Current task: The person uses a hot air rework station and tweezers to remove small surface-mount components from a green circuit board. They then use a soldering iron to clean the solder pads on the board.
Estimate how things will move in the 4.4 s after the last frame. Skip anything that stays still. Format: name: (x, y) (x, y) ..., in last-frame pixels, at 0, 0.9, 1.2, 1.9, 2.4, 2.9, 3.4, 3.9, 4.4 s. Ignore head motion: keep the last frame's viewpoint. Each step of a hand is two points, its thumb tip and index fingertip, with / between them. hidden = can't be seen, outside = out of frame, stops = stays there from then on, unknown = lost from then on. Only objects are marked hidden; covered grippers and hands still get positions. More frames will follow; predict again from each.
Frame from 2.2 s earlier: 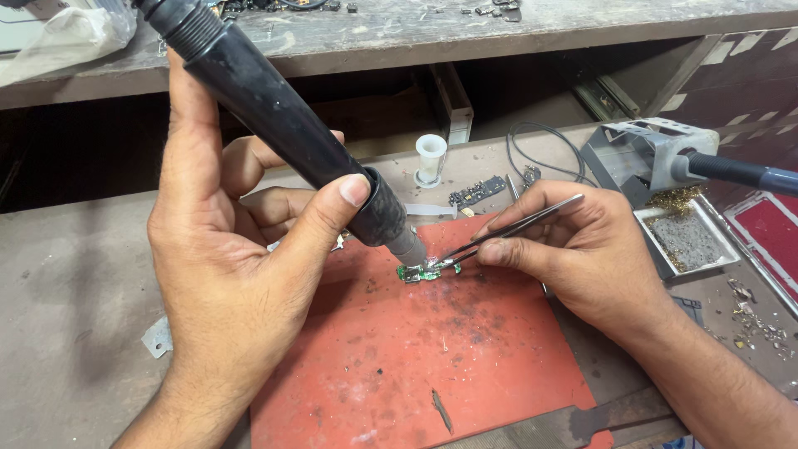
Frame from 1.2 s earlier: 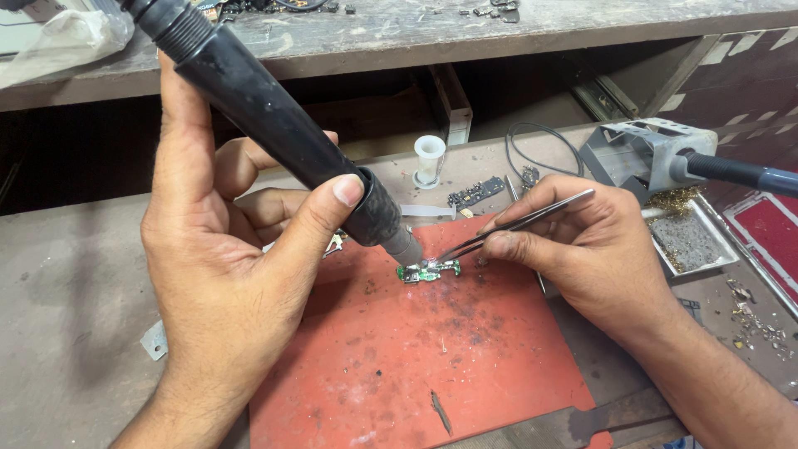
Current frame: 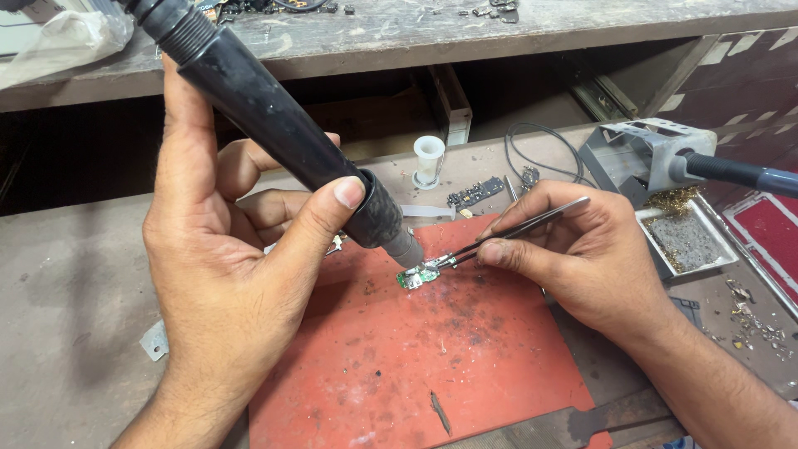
black hot air gun: (286, 128) (284, 129) (282, 128) (277, 126) (274, 126) (281, 131) (262, 125) (271, 126) (274, 128)
metal tweezers: (517, 229) (533, 207) (542, 203) (521, 221) (525, 218) (522, 219) (514, 223) (507, 232) (505, 233)
tiny dark oblong chip: (440, 261) (452, 232) stops
left hand: (347, 181)/(180, 40) (349, 183)/(179, 37) (345, 180)/(175, 34) (342, 175)/(166, 36) (338, 177)/(161, 37) (340, 184)/(179, 42) (325, 173)/(145, 33) (335, 175)/(159, 37) (337, 178)/(162, 35)
right hand: (492, 248)/(498, 235) (510, 216)/(518, 204) (514, 211)/(526, 197) (495, 238)/(500, 224) (500, 234)/(506, 212) (501, 236)/(502, 218) (494, 244)/(495, 224) (486, 250)/(487, 235) (485, 250)/(487, 237)

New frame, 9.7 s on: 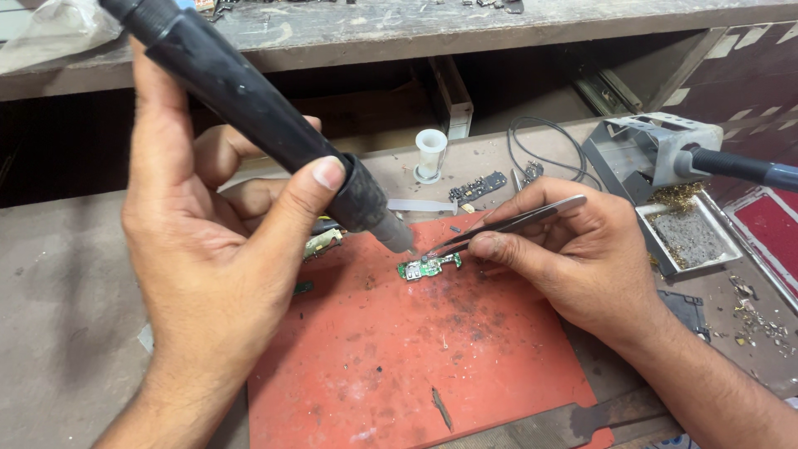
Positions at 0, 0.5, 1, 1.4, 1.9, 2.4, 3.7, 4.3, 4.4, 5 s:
left hand: (330, 163)/(149, 16) (330, 162)/(155, 18) (333, 167)/(162, 24) (327, 167)/(150, 24) (333, 168)/(162, 23) (330, 166)/(157, 24) (336, 167)/(165, 23) stops

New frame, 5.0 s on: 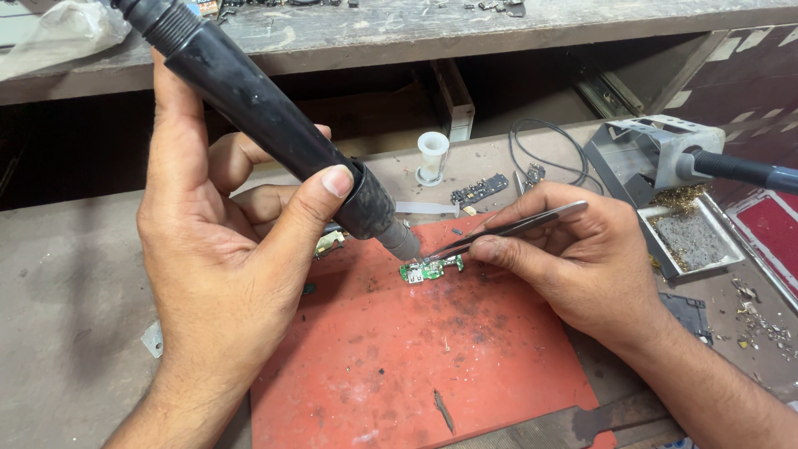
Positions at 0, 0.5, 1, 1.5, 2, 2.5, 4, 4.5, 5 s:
black hot air gun: (276, 121) (273, 122) (274, 122) (269, 118) (241, 110) (251, 121) stops
metal tweezers: (507, 229) (515, 224) (521, 213) (541, 203) (519, 231) (505, 236) stops
tiny gray square component: (428, 259) (432, 252) (439, 238) stops
left hand: (339, 170)/(170, 30) (337, 171)/(168, 29) (337, 171)/(167, 25) (332, 167)/(162, 27) (304, 161)/(127, 23) (308, 163)/(145, 18) (313, 168)/(151, 21) (315, 172)/(148, 28) (310, 172)/(155, 28)
right hand: (488, 244)/(489, 230) (493, 238)/(494, 224) (498, 222)/(500, 210) (512, 213)/(520, 195) (498, 250)/(498, 226) (483, 263)/(485, 241) stops

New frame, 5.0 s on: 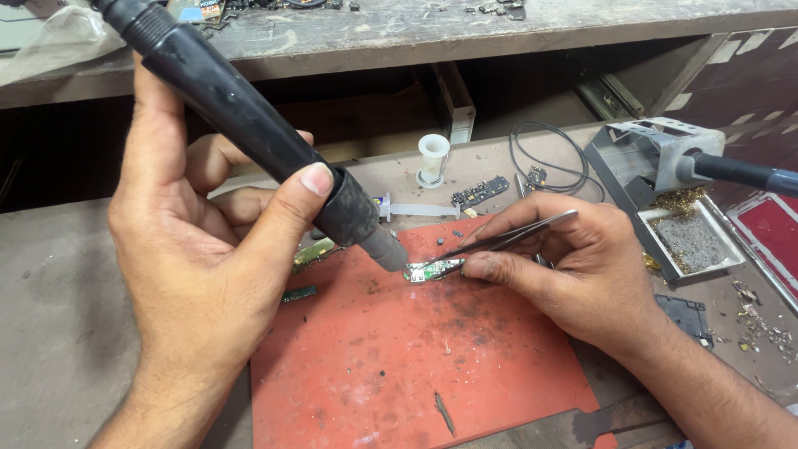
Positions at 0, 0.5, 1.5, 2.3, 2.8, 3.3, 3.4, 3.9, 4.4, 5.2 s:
black hot air gun: (256, 125) (272, 130) (256, 123) (251, 123) (259, 126) (266, 129) (264, 129) (259, 127) (256, 126) (262, 129)
left hand: (312, 173)/(158, 29) (328, 179)/(175, 36) (315, 172)/(156, 35) (310, 173)/(150, 32) (322, 166)/(153, 6) (323, 171)/(168, 22) (321, 176)/(165, 35) (319, 174)/(156, 29) (313, 173)/(154, 34) (322, 172)/(163, 34)

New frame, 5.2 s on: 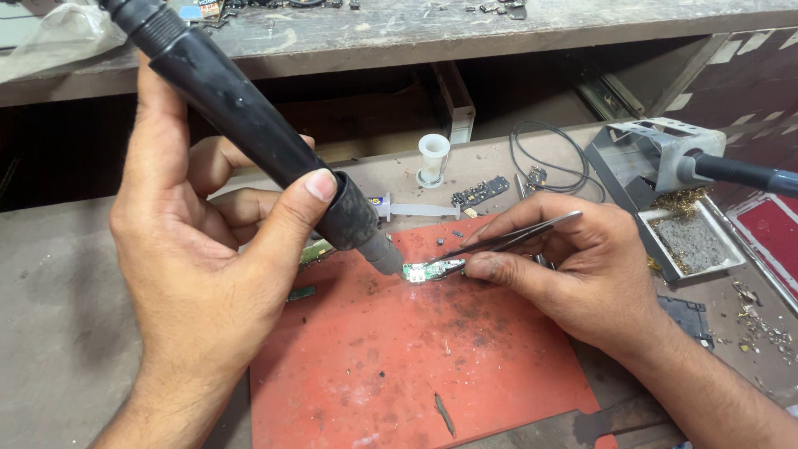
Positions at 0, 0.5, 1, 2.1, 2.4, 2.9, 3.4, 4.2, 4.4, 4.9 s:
black hot air gun: (258, 128) (257, 126) (243, 121) (244, 122) (247, 121) (252, 124) (256, 126) (251, 125) stops
metal tweezers: (507, 237) (505, 237) (505, 236) (513, 233) (507, 238) (502, 241) (502, 241) (505, 239) (511, 236) (529, 207)
silver charging port connector: (418, 273) (418, 273) (418, 273) (418, 273) (418, 273) (418, 273) (418, 273) (415, 270) (417, 268) (437, 222)
left hand: (318, 172)/(157, 31) (313, 178)/(153, 36) (306, 166)/(137, 18) (306, 166)/(134, 13) (306, 173)/(143, 33) (311, 170)/(146, 19) (313, 177)/(157, 37) (313, 173)/(154, 29) (304, 172)/(138, 28) (304, 170)/(141, 26)
right hand: (483, 265)/(481, 240) (480, 264)/(481, 240) (482, 265)/(482, 241) (489, 253)/(492, 235) (483, 264)/(482, 241) (478, 266)/(481, 248) (478, 265)/(481, 247) (478, 264)/(483, 247) (483, 260)/(487, 240) (502, 219)/(502, 208)

